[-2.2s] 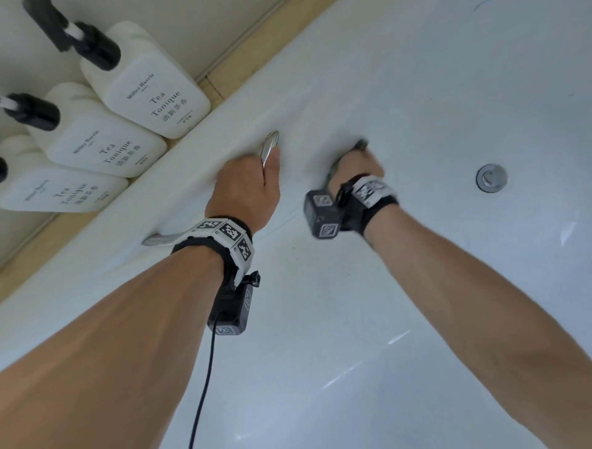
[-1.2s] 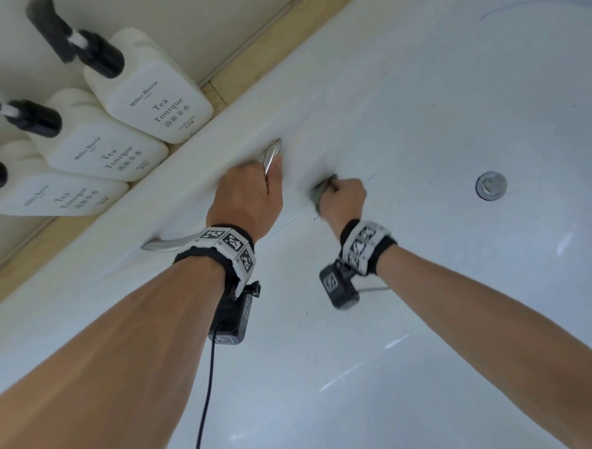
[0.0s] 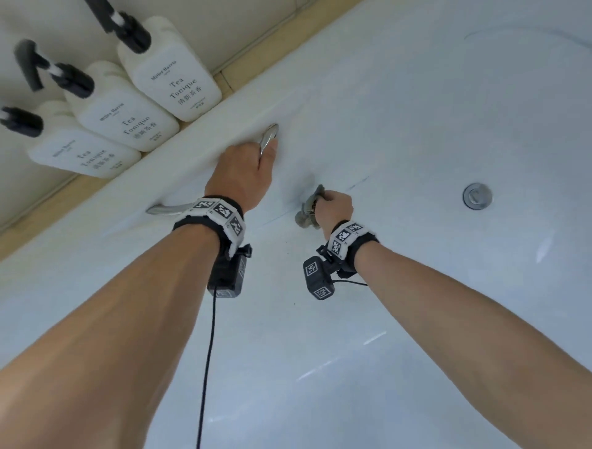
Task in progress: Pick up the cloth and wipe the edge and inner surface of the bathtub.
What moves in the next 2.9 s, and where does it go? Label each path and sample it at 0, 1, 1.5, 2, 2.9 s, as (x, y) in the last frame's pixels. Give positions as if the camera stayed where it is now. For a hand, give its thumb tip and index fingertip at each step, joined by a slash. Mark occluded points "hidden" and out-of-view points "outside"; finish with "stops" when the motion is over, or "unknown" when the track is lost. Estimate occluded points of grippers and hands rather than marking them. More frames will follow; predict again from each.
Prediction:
gray-green cloth: (309, 208) (303, 241) (248, 233) (251, 230) (249, 225)
left hand: (276, 138)/(260, 170) (228, 185)/(205, 196) stops
right hand: (320, 199)/(313, 199) (311, 254)/(305, 237) (251, 226)/(254, 222) (249, 235)/(258, 233) (250, 223)/(249, 222)

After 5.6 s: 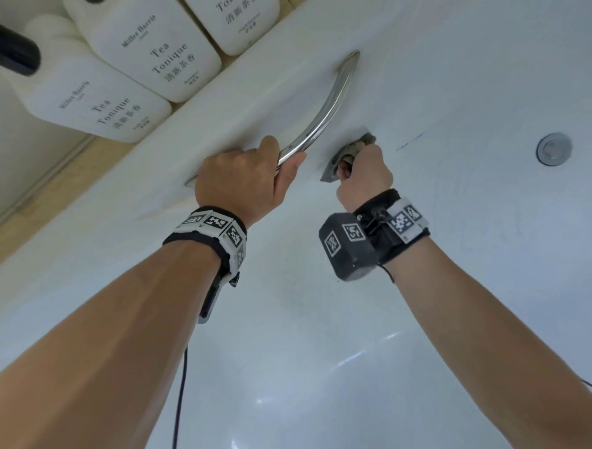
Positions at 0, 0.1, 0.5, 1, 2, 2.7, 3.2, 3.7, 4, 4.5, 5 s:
gray-green cloth: hidden (348, 156) (412, 156) (472, 143) (356, 180) (336, 230) (362, 210) (335, 196) (327, 203) (297, 249) (403, 180)
left hand: (293, 143)/(259, 165) (293, 143)/(258, 166) (293, 148)/(261, 169) (373, 82)/(332, 106) (354, 78)/(325, 107) (356, 79)/(325, 104) stops

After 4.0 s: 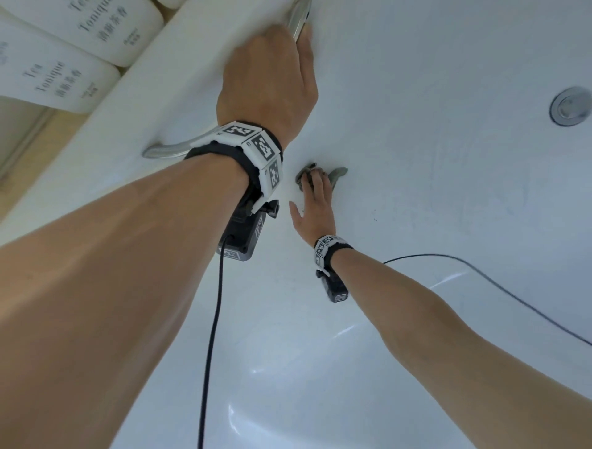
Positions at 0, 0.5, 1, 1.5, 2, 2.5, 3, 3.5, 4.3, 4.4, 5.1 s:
gray-green cloth: (314, 176) (287, 225) (395, 148) (301, 259) (361, 206) (459, 63) (434, 115) (437, 180) (466, 153) (467, 154) outside
left hand: (307, 28)/(282, 57) (308, 28)/(281, 58) (309, 29)/(279, 58) (307, 32)/(275, 57) (307, 30)/(274, 57) (306, 31)/(274, 64) (305, 28)/(274, 65) (307, 30)/(274, 66) outside outside outside
right hand: (291, 203)/(302, 182) (300, 257)/(287, 243) (402, 177)/(381, 171) (320, 284)/(304, 287) (382, 224)/(361, 225) (484, 71)/(468, 52) (434, 138)/(422, 126) (443, 198)/(430, 192) (467, 177)/(454, 150) (473, 175)/(453, 149) outside

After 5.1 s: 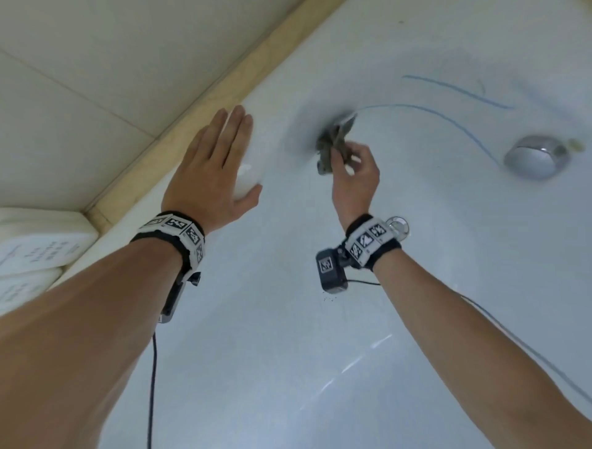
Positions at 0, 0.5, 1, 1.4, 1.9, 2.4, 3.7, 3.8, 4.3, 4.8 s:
gray-green cloth: (333, 144) (349, 117) (337, 118) (346, 119) (341, 120) (366, 111) (400, 114) (425, 72) (436, 14) (433, 10)
left hand: (257, 182)/(242, 119) (256, 182)/(241, 120) (256, 183)/(241, 120) (255, 181)/(239, 119) (255, 182)/(241, 119) (255, 182)/(240, 120) (259, 183)/(241, 120) (258, 182)/(240, 119) (260, 181)/(241, 119) (331, 102)/(330, 27)
right hand: (335, 149)/(339, 147) (348, 120)/(345, 119) (347, 119)/(345, 111) (362, 112)/(361, 108) (364, 106)/(363, 107) (389, 101)/(384, 99) (412, 90)/(406, 89) (429, 65)/(423, 62) outside outside

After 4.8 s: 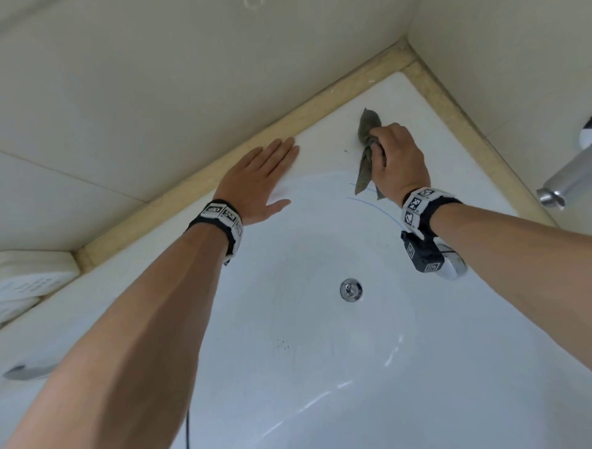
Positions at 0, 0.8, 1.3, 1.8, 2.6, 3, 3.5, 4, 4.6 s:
gray-green cloth: (368, 148) (343, 154) (361, 175) (334, 184) (333, 203) (330, 210) (337, 207) (342, 205) (345, 203)
left hand: (288, 198)/(291, 149) (285, 187)/(288, 149) stops
right hand: (377, 145)/(374, 138) (349, 141)/(348, 129) (369, 173)/(370, 169) (352, 181)/(343, 187) (353, 199)/(345, 196) (349, 208)/(344, 205) (356, 204)/(351, 198) (362, 203)/(353, 198) (363, 202)/(353, 203)

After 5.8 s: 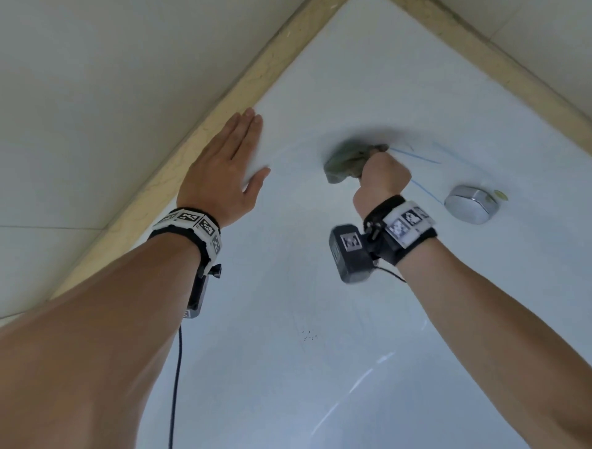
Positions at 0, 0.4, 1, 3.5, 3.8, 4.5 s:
gray-green cloth: (349, 160) (350, 168) (352, 179) hidden (361, 170) (360, 150)

